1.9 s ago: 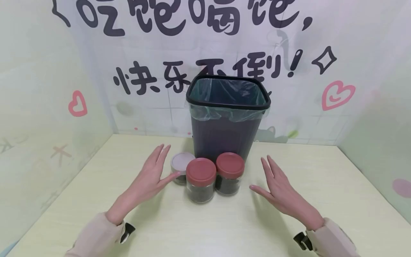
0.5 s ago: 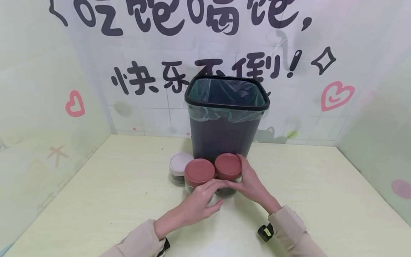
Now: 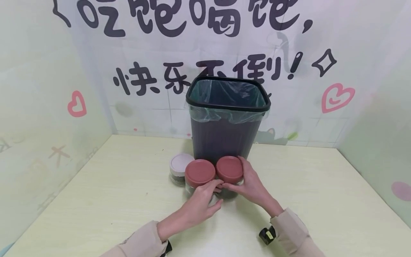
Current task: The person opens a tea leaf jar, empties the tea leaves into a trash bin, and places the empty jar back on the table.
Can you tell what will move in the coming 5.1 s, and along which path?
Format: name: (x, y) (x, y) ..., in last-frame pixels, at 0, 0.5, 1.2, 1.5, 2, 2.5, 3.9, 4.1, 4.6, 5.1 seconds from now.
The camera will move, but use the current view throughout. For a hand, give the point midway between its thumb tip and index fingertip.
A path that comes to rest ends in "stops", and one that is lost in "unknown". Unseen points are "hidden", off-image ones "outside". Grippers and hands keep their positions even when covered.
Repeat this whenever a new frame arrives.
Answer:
clear glass tea jar: (228, 187) (230, 195) (232, 204) (233, 205) (232, 206) stops
red jar lid: (230, 168) (233, 175) (235, 184) (235, 187) (235, 189) stops
left hand: (218, 190) (215, 191) (218, 193) (223, 195) (228, 196) stops
right hand: (225, 170) (226, 177) (229, 186) (229, 189) (229, 190) (223, 188) stops

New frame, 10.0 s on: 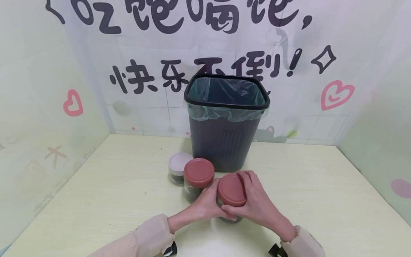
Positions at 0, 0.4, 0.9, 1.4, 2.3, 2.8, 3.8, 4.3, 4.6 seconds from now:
clear glass tea jar: (231, 208) (232, 207) (232, 206) (232, 201) (233, 202) (234, 203) (238, 204) (219, 163) (188, 138)
red jar lid: (232, 189) (233, 189) (236, 186) (257, 169) (262, 175) stops
left hand: (226, 197) (226, 197) (226, 197) (226, 198) (223, 203) (226, 202) (233, 202) (213, 161) (185, 133)
right hand: (223, 189) (224, 188) (226, 185) (249, 168) (256, 177) (255, 176) (260, 149) (270, 112) (265, 102)

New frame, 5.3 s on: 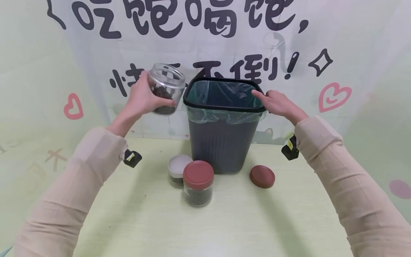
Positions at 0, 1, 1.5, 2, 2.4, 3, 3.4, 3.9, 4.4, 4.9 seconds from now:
clear glass tea jar: (165, 89) (195, 71) (200, 72) (205, 74) (209, 72) (210, 70) (211, 69) (213, 69) (217, 71) (221, 81)
left hand: (160, 89) (191, 71) (195, 72) (202, 73) (208, 69) (212, 70) (212, 71) (214, 72) (217, 76) (218, 88)

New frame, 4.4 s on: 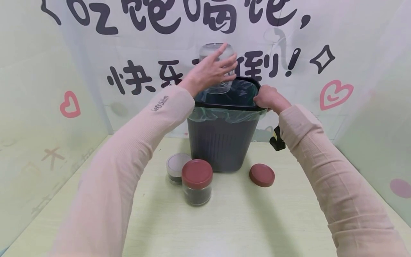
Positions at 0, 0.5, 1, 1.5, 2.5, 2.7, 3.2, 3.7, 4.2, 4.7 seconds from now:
clear glass tea jar: (216, 69) (221, 78) (215, 81) (216, 81) (212, 78) (212, 78) (214, 74) (209, 64) (200, 60) (182, 58)
left hand: (216, 74) (217, 85) (217, 85) (215, 87) (204, 82) (205, 82) (208, 75) (209, 67) (196, 61) (176, 58)

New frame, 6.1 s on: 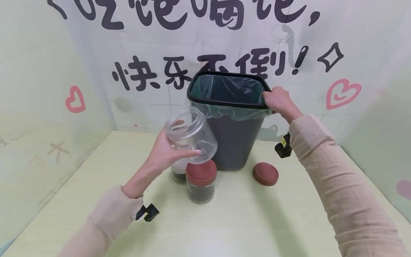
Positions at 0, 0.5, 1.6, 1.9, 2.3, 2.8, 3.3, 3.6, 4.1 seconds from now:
clear glass tea jar: (192, 136) (231, 152) (251, 186) (252, 185) (253, 183) (256, 180) (259, 177) (260, 174) (260, 170)
left hand: (185, 134) (227, 154) (244, 187) (244, 185) (245, 183) (248, 181) (250, 179) (249, 176) (248, 172)

